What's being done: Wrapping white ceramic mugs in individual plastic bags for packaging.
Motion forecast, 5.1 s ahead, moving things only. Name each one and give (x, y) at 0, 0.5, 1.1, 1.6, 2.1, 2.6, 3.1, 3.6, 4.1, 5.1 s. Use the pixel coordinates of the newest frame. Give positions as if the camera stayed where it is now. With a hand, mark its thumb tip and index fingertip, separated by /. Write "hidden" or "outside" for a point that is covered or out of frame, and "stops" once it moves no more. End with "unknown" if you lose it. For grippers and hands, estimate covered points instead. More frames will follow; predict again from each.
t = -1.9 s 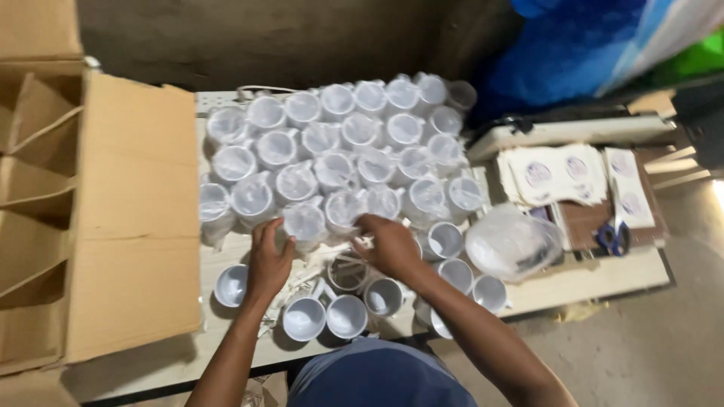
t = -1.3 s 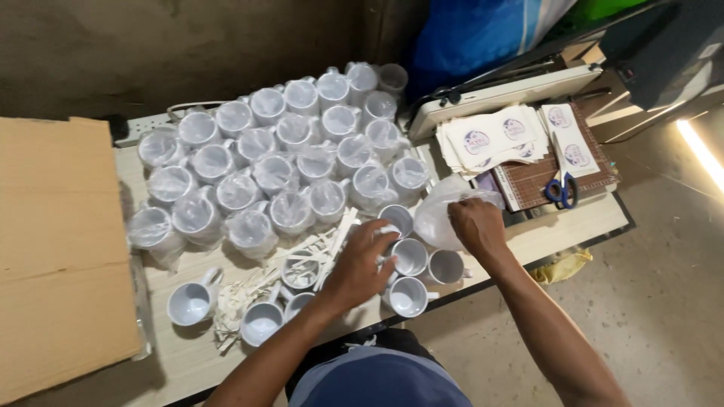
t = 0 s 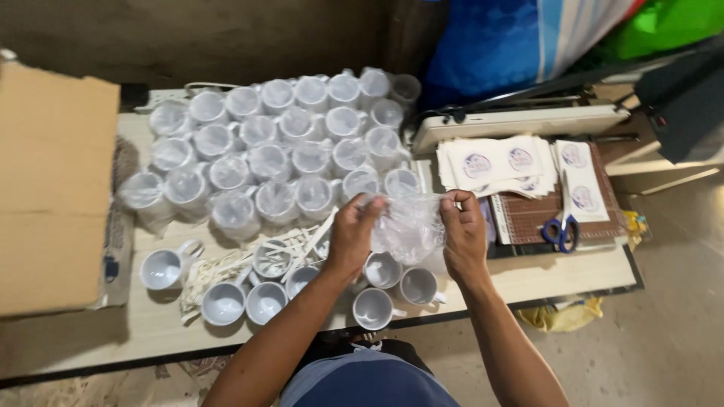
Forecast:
white ceramic mug: (162, 269) (162, 269) (162, 269) (162, 269) (162, 269) (162, 269) (162, 269) (162, 269) (162, 269) (289, 204)
clear plastic bag: (407, 226) (295, 228) (190, 241) (237, 216) (224, 206) (217, 226) (205, 225) (188, 219) (149, 217) (146, 198)
left hand: (382, 202)/(388, 201) (236, 215)/(246, 228) (170, 225)/(165, 240) (196, 299)/(152, 246) (187, 233)/(180, 244) (177, 226)/(193, 246) (178, 224)/(171, 227) (147, 227)/(136, 227) (90, 259)/(80, 210) (107, 243)/(78, 181)
right hand: (446, 202)/(444, 201) (361, 190)/(367, 175) (196, 265)/(203, 216) (257, 208)/(251, 209) (279, 193)/(289, 180) (257, 215)/(245, 206) (234, 243)/(236, 238) (212, 229)/(224, 206) (196, 206)/(199, 192) (285, 231)/(315, 190)

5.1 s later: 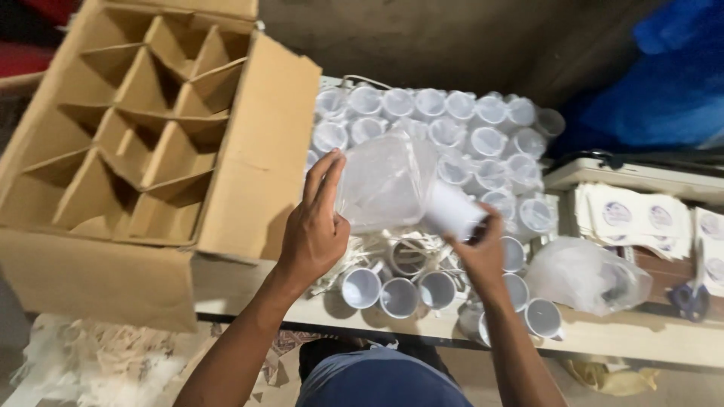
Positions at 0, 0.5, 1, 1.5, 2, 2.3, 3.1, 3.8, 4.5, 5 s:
white ceramic mug: (455, 213) (511, 238) (494, 226) (496, 218) (478, 216) (463, 210) (458, 228) (402, 217) (422, 233) (407, 221)
clear plastic bag: (385, 183) (421, 206) (442, 199) (433, 204) (444, 198) (460, 207) (471, 255) (401, 221) (419, 233) (400, 221)
left hand: (333, 214)/(340, 156) (434, 243)/(465, 192) (495, 286)/(539, 259) (475, 289)/(531, 266) (466, 289)/(532, 256) (481, 302)/(552, 285) (439, 210)/(444, 202) (401, 209)/(430, 215) (398, 211)/(435, 216) (372, 208)/(398, 197)
right hand: (444, 237)/(478, 204) (506, 274)/(524, 223) (465, 273)/(506, 229) (513, 257)/(491, 219) (488, 248)/(470, 234) (462, 262)/(477, 225) (463, 272)/(455, 247) (532, 161)/(535, 148) (443, 205)/(448, 197) (437, 245)/(427, 229)

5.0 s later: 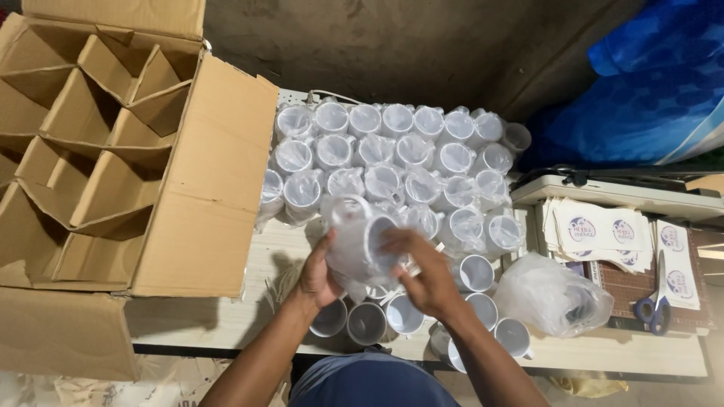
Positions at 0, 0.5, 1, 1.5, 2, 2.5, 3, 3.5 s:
white ceramic mug: (364, 246) (335, 194) (311, 244) (303, 236) (305, 229) (314, 227) stops
clear plastic bag: (360, 244) (335, 199) (310, 242) (301, 236) (304, 231) (314, 229) stops
left hand: (330, 232)/(361, 217) (305, 193)/(293, 158) (316, 267)/(292, 221) (310, 258)/(297, 218) (311, 249)/(287, 210) (337, 253)/(332, 223) (497, 313)/(509, 278) (580, 324)/(566, 262)
right hand: (392, 272)/(385, 254) (347, 186)/(365, 167) (299, 242)/(325, 230) (296, 248)/(311, 221) (325, 274)/(331, 242) (550, 294)/(546, 285) (541, 304)/(543, 295) (584, 305)/(578, 301)

